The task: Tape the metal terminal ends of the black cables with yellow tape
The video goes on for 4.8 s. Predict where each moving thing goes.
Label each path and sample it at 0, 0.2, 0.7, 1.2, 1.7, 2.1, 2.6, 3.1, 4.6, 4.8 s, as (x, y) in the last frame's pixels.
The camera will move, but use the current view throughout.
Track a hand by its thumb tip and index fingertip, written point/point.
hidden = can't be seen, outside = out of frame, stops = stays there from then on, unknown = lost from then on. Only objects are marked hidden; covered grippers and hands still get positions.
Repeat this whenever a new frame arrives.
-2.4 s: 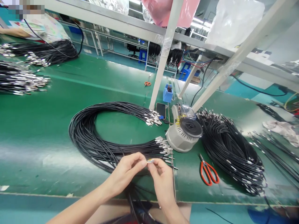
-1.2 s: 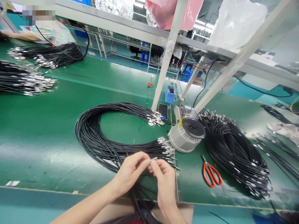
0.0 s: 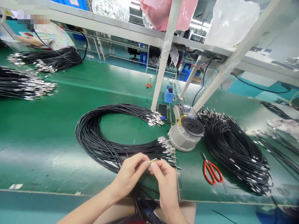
black cable with metal terminals: (151, 161) (151, 161) (150, 164) (152, 167) (155, 166) (152, 169) (157, 168) (157, 174) hidden hidden
piece of yellow tape: (153, 161) (153, 161) (152, 165) (153, 167) (156, 166) (157, 167) (159, 169) hidden hidden hidden
left hand: (149, 161)/(149, 168) (149, 162)/(149, 169) (149, 163)/(147, 171) (155, 161)/(153, 168) (147, 173)/(155, 170) (148, 166)/(147, 172) (157, 168)/(155, 176) (157, 171)/(159, 174) (168, 177)/(172, 176) (172, 177)/(173, 181)
right hand: (152, 162)/(150, 167) (152, 162)/(149, 167) (154, 162)/(152, 156) (157, 166)/(153, 170) (158, 162)/(157, 169) (157, 165)/(159, 170) (162, 166)/(160, 173) (184, 158)/(179, 159) (186, 172)/(184, 173) (188, 175)/(185, 172)

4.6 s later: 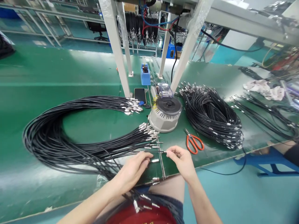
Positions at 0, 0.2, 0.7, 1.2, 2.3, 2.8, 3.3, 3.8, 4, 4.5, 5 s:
black cable with metal terminals: hidden hidden hidden hidden (141, 156) (138, 153) (139, 149) (139, 151) (139, 150) (140, 155) (144, 156)
piece of yellow tape: hidden hidden hidden hidden hidden (158, 123) (141, 150) (141, 151) (141, 152) (142, 155) hidden
left hand: (149, 161)/(154, 159) (153, 160)/(155, 164) (150, 161)/(154, 158) (152, 166)/(157, 160) (137, 158)/(142, 159) (136, 153)/(137, 154) (136, 151)/(140, 153) (135, 155)/(141, 155) (136, 155)/(138, 157) (138, 157)/(139, 159) (138, 164)/(146, 162)
right hand: (167, 151)/(166, 153) (168, 154)/(166, 151) (168, 154)/(166, 152) (168, 156)/(164, 155) (169, 121)/(168, 119) (157, 121)/(157, 125) (140, 152)/(138, 158) (139, 153)/(140, 160) (142, 153)/(139, 157) (147, 151)/(146, 157) (147, 152)/(147, 159)

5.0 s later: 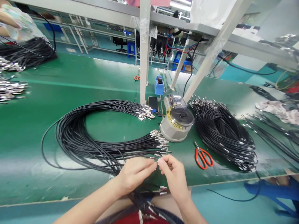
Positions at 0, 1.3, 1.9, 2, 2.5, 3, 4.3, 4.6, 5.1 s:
black cable with metal terminals: (157, 162) (158, 169) hidden hidden hidden hidden hidden hidden hidden
black cable with metal terminals: hidden hidden hidden hidden (147, 160) (157, 159) (150, 154) (150, 154) (149, 156)
left hand: (152, 169)/(159, 168) (153, 161)/(154, 170) (149, 158)/(151, 160) (151, 161)/(151, 163) (135, 159)/(138, 160) (157, 161)/(157, 166) (148, 157)/(150, 158) (148, 157)/(150, 158) (148, 158)/(150, 161)
right hand: (160, 159)/(159, 165) (165, 167)/(166, 175) (172, 158)/(167, 159) (165, 161)/(159, 163) (159, 159)/(158, 164) (161, 156)/(160, 167) (153, 157)/(152, 159) (153, 155)/(151, 158) (153, 157)/(150, 157)

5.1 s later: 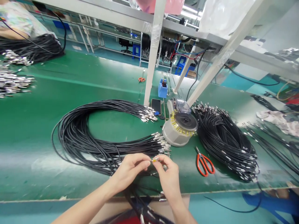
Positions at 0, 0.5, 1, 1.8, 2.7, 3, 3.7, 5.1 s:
black cable with metal terminals: (152, 159) (156, 162) (156, 165) (155, 170) (156, 171) (156, 170) hidden hidden
piece of yellow tape: (154, 161) (156, 163) (157, 165) (156, 170) (156, 171) hidden hidden hidden
left hand: (151, 161)/(153, 165) (156, 165)/(156, 162) (147, 169)/(155, 162) (154, 168)/(152, 179) (156, 169)/(150, 182) (157, 168)/(155, 180) (157, 155)/(159, 155) (152, 155)/(153, 160)
right hand: (155, 160)/(153, 160) (161, 163)/(158, 166) (160, 160)/(160, 168) (160, 166)/(159, 174) (158, 168)/(158, 177) (159, 166)/(159, 175) (187, 157)/(184, 159) (174, 151)/(172, 151)

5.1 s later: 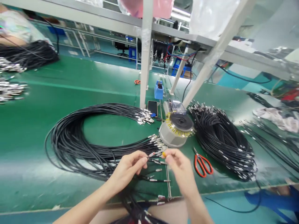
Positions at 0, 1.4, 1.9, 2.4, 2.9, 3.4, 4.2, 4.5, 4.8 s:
black cable with metal terminals: (149, 156) (149, 158) (148, 159) (148, 160) (150, 166) (154, 167) (152, 171) (156, 174) (158, 177)
piece of yellow tape: (164, 155) (151, 159) (150, 160) (150, 160) (152, 166) (154, 167) (157, 172) (158, 174) hidden
left hand: (147, 158)/(148, 163) (146, 160)/(148, 165) (147, 160)/(148, 165) (147, 161)/(148, 166) (147, 167)/(147, 174) (150, 174)/(156, 174) (151, 172)/(152, 177) (155, 174)/(155, 182) (158, 177)/(157, 189)
right hand: (168, 152)/(166, 153) (152, 159)/(152, 160) (151, 161)/(152, 163) (151, 160)/(151, 161) (155, 162)/(153, 162) (157, 162)/(156, 172) (158, 169)/(157, 175) (163, 171)/(159, 179) (162, 173)/(159, 187)

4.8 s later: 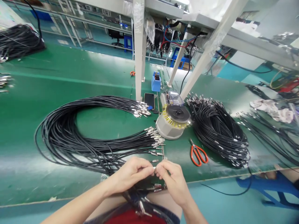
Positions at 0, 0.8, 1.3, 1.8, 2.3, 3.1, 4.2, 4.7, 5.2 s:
black cable with metal terminals: hidden hidden (150, 151) (156, 152) (154, 154) (154, 158) (155, 160) (159, 165) (155, 181)
piece of yellow tape: hidden (191, 120) (165, 148) (167, 145) (156, 155) (156, 158) (158, 159) (160, 165) hidden
left hand: (154, 168)/(153, 179) (139, 160)/(143, 159) (147, 152)/(150, 152) (152, 155)/(155, 155) (152, 155)/(155, 156) (152, 159)/(155, 165) (151, 160)/(153, 165) (158, 164)/(158, 173) (153, 181)/(161, 181)
right hand: (158, 164)/(155, 177) (194, 115)/(193, 123) (165, 156)/(162, 150) (166, 153)/(168, 147) (157, 154)/(156, 157) (161, 154)/(158, 154) (160, 157)/(160, 160) (163, 162)/(160, 170) (189, 141)/(185, 141)

